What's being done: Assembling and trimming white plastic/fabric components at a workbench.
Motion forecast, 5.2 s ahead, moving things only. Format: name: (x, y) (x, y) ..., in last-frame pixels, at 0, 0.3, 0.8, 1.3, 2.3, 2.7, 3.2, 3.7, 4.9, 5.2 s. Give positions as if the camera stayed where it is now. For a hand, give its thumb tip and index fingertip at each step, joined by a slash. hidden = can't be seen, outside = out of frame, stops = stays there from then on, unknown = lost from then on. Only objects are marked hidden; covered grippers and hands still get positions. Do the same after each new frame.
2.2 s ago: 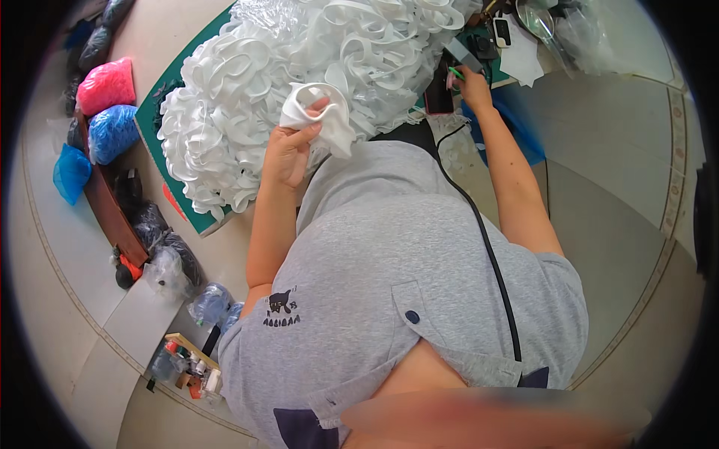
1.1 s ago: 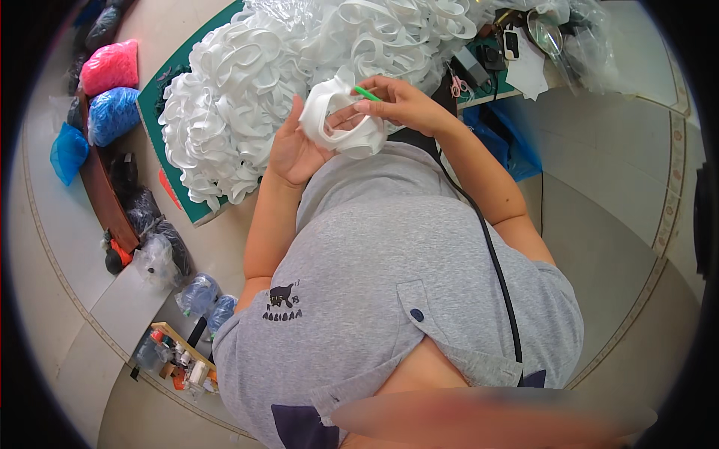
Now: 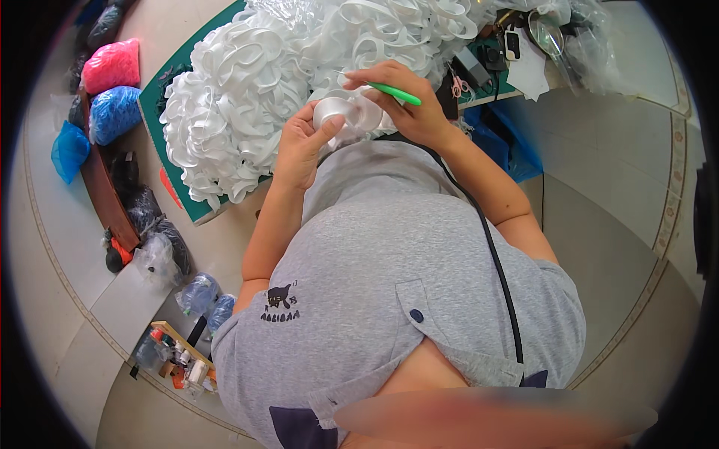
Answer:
green-handled trimming tool: (393, 92) (397, 128) (382, 120) (408, 97) (453, 102) (393, 127) (393, 128) (388, 126) (390, 123) (399, 118)
pink-handled scissors: (458, 83) (458, 83) (458, 83) (458, 83) (450, 95) (368, 117) (368, 117) (364, 115) (365, 115) (379, 112)
white plastic strap piece: (346, 114) (339, 104) (333, 97) (344, 98) (330, 100) (335, 91) (330, 93) (337, 98) stops
left hand: (341, 118)/(339, 105) (324, 101)/(321, 92) (324, 105)/(313, 95) (323, 116)/(330, 93) (325, 103)/(320, 97) (333, 98)/(325, 91) (331, 100)/(321, 90) (340, 105)/(333, 97) (344, 113)/(337, 99) (344, 114)/(340, 99)
right hand: (369, 96)/(355, 87) (371, 118)/(362, 107) (366, 112)/(359, 102) (376, 100)/(372, 100) (447, 104)/(455, 99) (381, 135)/(379, 116) (381, 135)/(380, 116) (378, 134)/(376, 113) (377, 135)/(373, 114) (384, 126)/(381, 107)

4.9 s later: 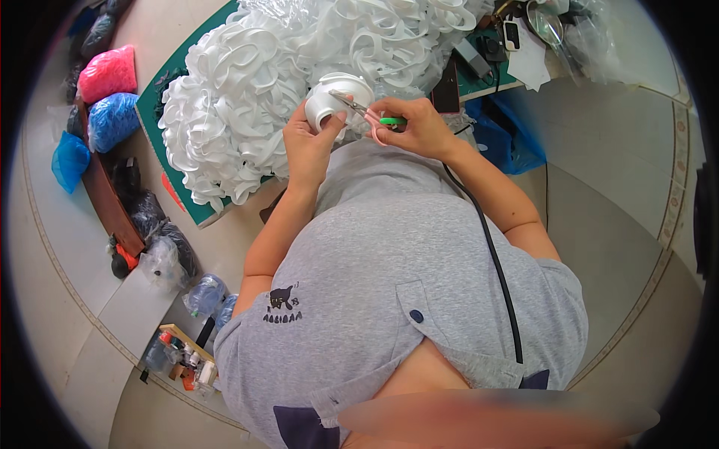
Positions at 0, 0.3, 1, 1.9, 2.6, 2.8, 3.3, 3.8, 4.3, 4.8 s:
green-handled trimming tool: (391, 120) (400, 114) hidden (367, 82) (361, 85) (366, 86) (390, 70) (376, 71) outside (486, 3)
pink-handled scissors: (365, 113) (379, 110) (355, 98) (357, 81) (351, 88) (357, 83) (381, 69) (368, 65) outside outside
white plastic strap piece: (339, 101) (340, 100) (336, 119) (333, 91) (334, 96) (340, 100) (325, 109) (303, 90) (358, 8) hidden
left hand: (344, 112)/(336, 98) (344, 113)/(339, 97) (330, 109)/(325, 91) (336, 103)/(335, 104) (326, 96)/(329, 93) (331, 99)/(332, 100) (280, 94)/(282, 87) (270, 92)/(288, 76) (336, 122)/(329, 114) (325, 151)/(319, 145)
right hand: (378, 133)/(373, 111) (385, 123)/(381, 104) (357, 117)/(343, 108) (352, 106)/(347, 81) (343, 110)/(344, 88) (345, 109)/(350, 93) (362, 85)/(370, 74) (351, 80)/(350, 76) outside outside

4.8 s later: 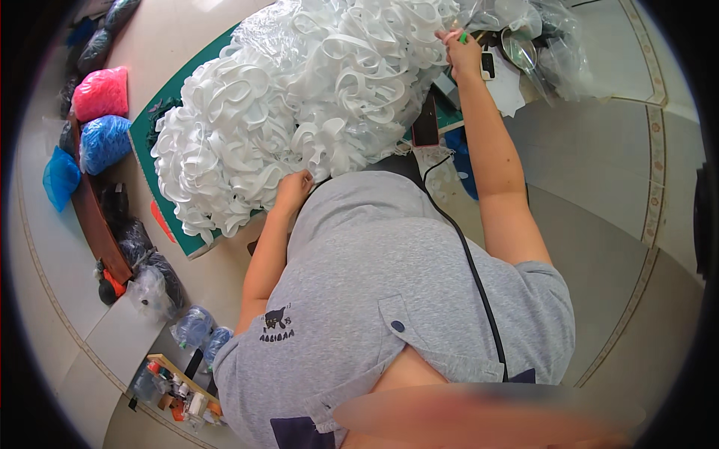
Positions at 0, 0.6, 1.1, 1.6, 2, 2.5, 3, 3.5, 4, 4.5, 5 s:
green-handled trimming tool: (463, 38) (476, 109) (480, 183) (497, 173) (455, 139) (437, 92) (379, 157) (378, 144) (420, 100) (396, 152) (400, 117)
pink-handled scissors: (453, 35) (470, 106) (474, 177) (489, 163) (448, 138) (428, 103) (435, 114) stops
white plastic strap piece: (315, 157) (308, 156) (308, 156) (297, 151) (290, 150) (322, 146) (330, 148) (332, 148) (334, 153) (334, 152) (342, 144)
left hand: (312, 185)/(307, 179) (298, 147)/(297, 160) (289, 158)/(294, 150) (273, 152)/(283, 146) (267, 151)/(276, 141) (311, 144)/(321, 136) (316, 133)/(327, 129) (319, 138)/(325, 130) (321, 148)/(313, 119) (307, 136)/(310, 128) (346, 146)/(349, 141)
right hand: (436, 36)/(445, 35) (469, 102)/(467, 108) (474, 174)/(470, 180) (487, 160)/(482, 161) (448, 137)/(452, 138) (423, 92)/(418, 99) (351, 156)/(351, 145) (357, 145)/(355, 135) (397, 105)/(386, 104) (357, 160)/(365, 148) (372, 102)/(379, 103)

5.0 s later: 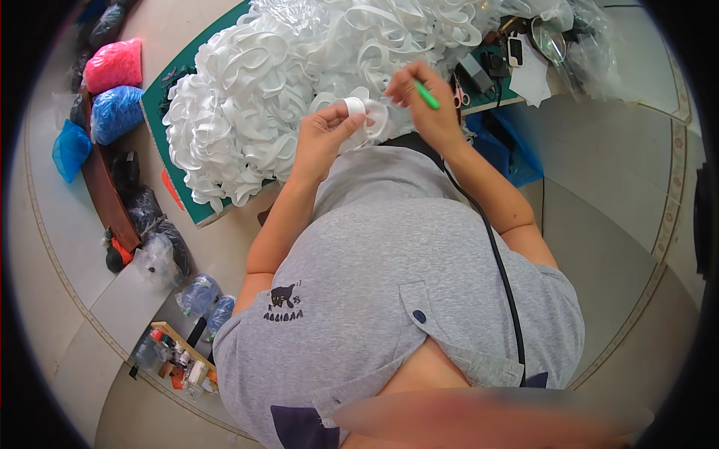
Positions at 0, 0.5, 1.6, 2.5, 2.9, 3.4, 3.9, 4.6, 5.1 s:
green-handled trimming tool: (425, 94) (479, 69) (460, 85) (438, 114) (433, 117) (476, 93) (471, 107) (455, 152) (445, 151)
pink-handled scissors: (460, 94) (460, 94) (460, 94) (460, 94) (460, 94) (460, 94) (458, 96) (448, 154) (433, 160)
white plastic strap piece: (361, 118) (395, 80) (361, 85) (369, 102) (372, 112) (368, 116) (372, 119) (371, 108) (365, 113)
left hand: (365, 120)/(369, 115) (308, 121)/(315, 113) (343, 103)/(354, 95) (380, 129)/(353, 73) (381, 123)/(369, 84) (373, 130)/(359, 90) (379, 131)/(368, 91) (379, 134)/(365, 82) (375, 137)/(362, 83)
right hand: (396, 76)/(403, 78) (452, 53)/(458, 59) (426, 59)/(412, 79) (395, 114)/(412, 111) (397, 115)/(410, 109) (473, 95)/(475, 87) (456, 104)/(463, 95) (443, 174)/(430, 164) (432, 173)/(420, 164)

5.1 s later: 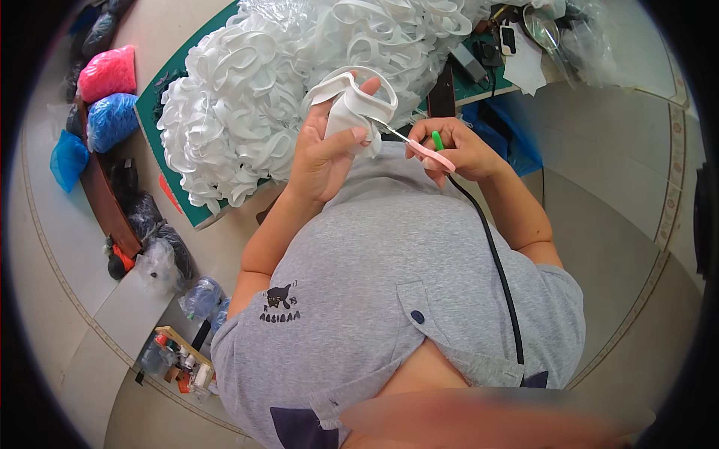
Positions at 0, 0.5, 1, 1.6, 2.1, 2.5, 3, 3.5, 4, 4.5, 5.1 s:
green-handled trimming tool: (437, 140) (450, 134) (452, 73) (449, 13) (473, 12) (465, 99) (460, 85) (370, 79) (367, 89) (502, 112) (361, 88)
pink-handled scissors: (417, 146) (429, 143) (423, 58) (432, 12) (458, 9) (457, 96) (453, 85) stops
white plastic strap piece: (353, 106) (340, 105) (360, 98) (411, 32) hidden hidden hidden hidden hidden hidden hidden
white plastic strap piece: hidden hidden hidden hidden (328, 114) (290, 109) (313, 98) (344, 110) (343, 105) (285, 89) (323, 77)
left hand: (364, 129)/(349, 75) (357, 132)/(340, 71) (348, 146)/(356, 94) (341, 136)/(340, 122) (326, 139)/(323, 128) (289, 124)/(287, 124) (318, 138)/(296, 91) (327, 110)/(342, 94) (336, 107)/(350, 103) (244, 101)/(258, 81) (308, 99)/(308, 79)
right hand: (424, 164)/(412, 155) (439, 159)/(428, 141) (404, 83)/(412, 56) (420, 17)/(431, 1) (452, 9)/outside (460, 96)/(467, 99) (452, 87)/(459, 86) (354, 90)/(358, 88) (349, 86)/(360, 87) (492, 106)/(497, 116) (338, 102)/(337, 87)

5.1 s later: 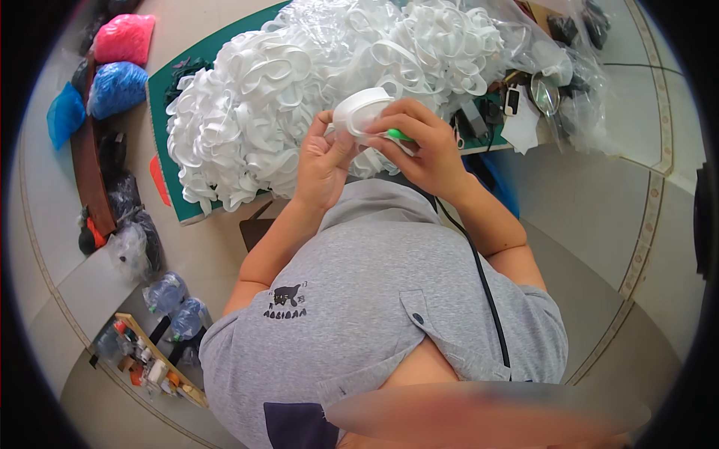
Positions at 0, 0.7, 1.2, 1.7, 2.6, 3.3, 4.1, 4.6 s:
green-handled trimming tool: (397, 135) (406, 113) (480, 140) (412, 128) (365, 89) (404, 88) (434, 159) (368, 174)
white plastic strap piece: (364, 116) (363, 125) (329, 122) (379, 149) (348, 136) (336, 127) (329, 153) (322, 127)
left hand: (345, 130)/(346, 112) (354, 139)/(352, 122) (300, 126)/(309, 109) (362, 142)/(368, 133) (354, 153)/(341, 129) (288, 148)/(312, 125) (321, 177)/(312, 132) (324, 156)/(311, 116)
right hand: (374, 141)/(377, 129) (382, 128)/(386, 127) (469, 144)/(473, 148) (392, 137)/(397, 122) (350, 94)/(353, 100) (385, 81)/(382, 104) (379, 170)/(371, 162) (339, 164)/(332, 150)

